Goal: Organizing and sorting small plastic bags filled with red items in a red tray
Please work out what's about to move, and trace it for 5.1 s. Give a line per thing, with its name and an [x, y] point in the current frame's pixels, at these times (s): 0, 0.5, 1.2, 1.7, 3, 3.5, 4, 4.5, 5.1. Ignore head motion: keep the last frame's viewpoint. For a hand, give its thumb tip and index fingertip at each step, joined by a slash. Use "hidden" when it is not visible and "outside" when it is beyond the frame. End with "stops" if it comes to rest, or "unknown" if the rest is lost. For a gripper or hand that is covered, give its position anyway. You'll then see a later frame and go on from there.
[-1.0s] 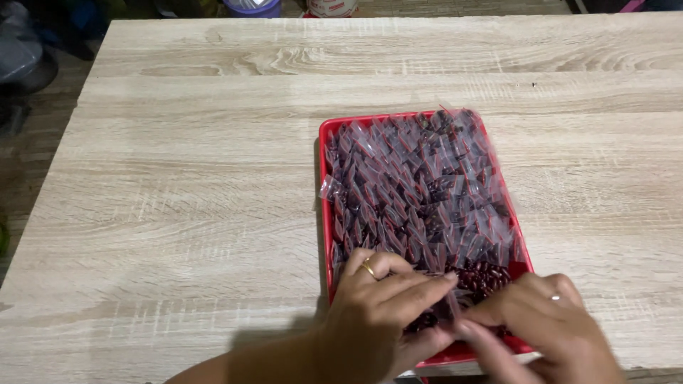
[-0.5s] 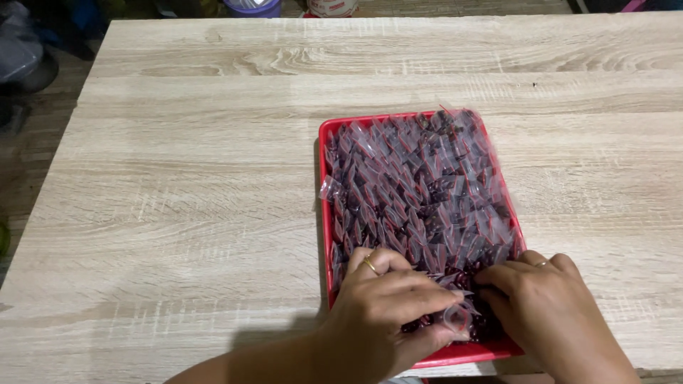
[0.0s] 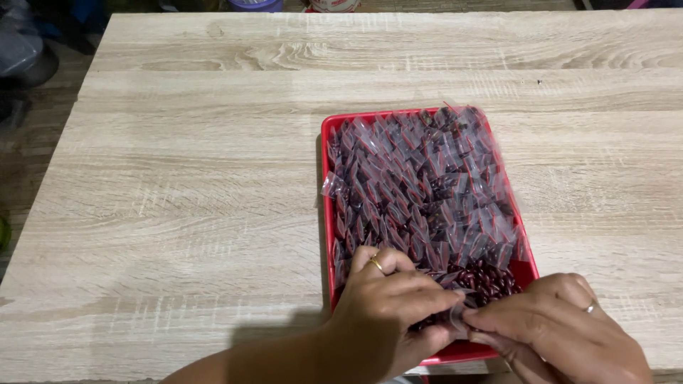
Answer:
small zip bag of red beans: [458, 319] [460, 318] [491, 290] [480, 284] [487, 263] [493, 266] hidden hidden hidden
small zip bag of red beans: hidden hidden hidden hidden hidden hidden [460, 336] [453, 326] [451, 313]
left hand: [455, 326]/[460, 298] [457, 327]/[458, 300] [461, 305]/[453, 276] [452, 295]/[448, 273] [446, 293]/[448, 275] [458, 309]/[452, 276] [470, 367]/[478, 312] [466, 362]/[470, 301] [445, 321]/[455, 286]
right hand: [491, 343]/[471, 320] [477, 335]/[468, 313] [518, 310]/[511, 294] [502, 293]/[489, 288] [506, 268]/[505, 263] [514, 308]/[507, 275] [503, 338]/[489, 315] [485, 312]/[485, 302] [438, 316]/[451, 308]

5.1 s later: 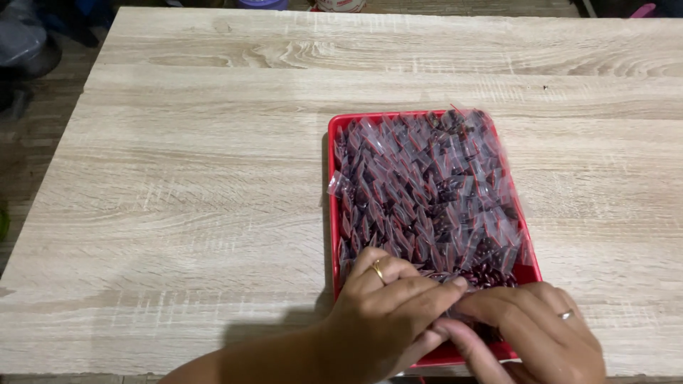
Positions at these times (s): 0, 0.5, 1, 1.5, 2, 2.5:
small zip bag of red beans: [456, 311] [464, 297] [534, 285] [527, 277] [517, 261] hidden
left hand: [449, 320]/[460, 284] [448, 301]/[455, 265] [456, 299]/[454, 263] [456, 296]/[455, 261] [459, 296]/[455, 263] [485, 336]/[474, 288]
right hand: [443, 314]/[456, 306] [473, 310]/[477, 300] [552, 292]/[552, 287] [514, 294]/[543, 279] [509, 270]/[519, 274] [476, 322]/[488, 327]

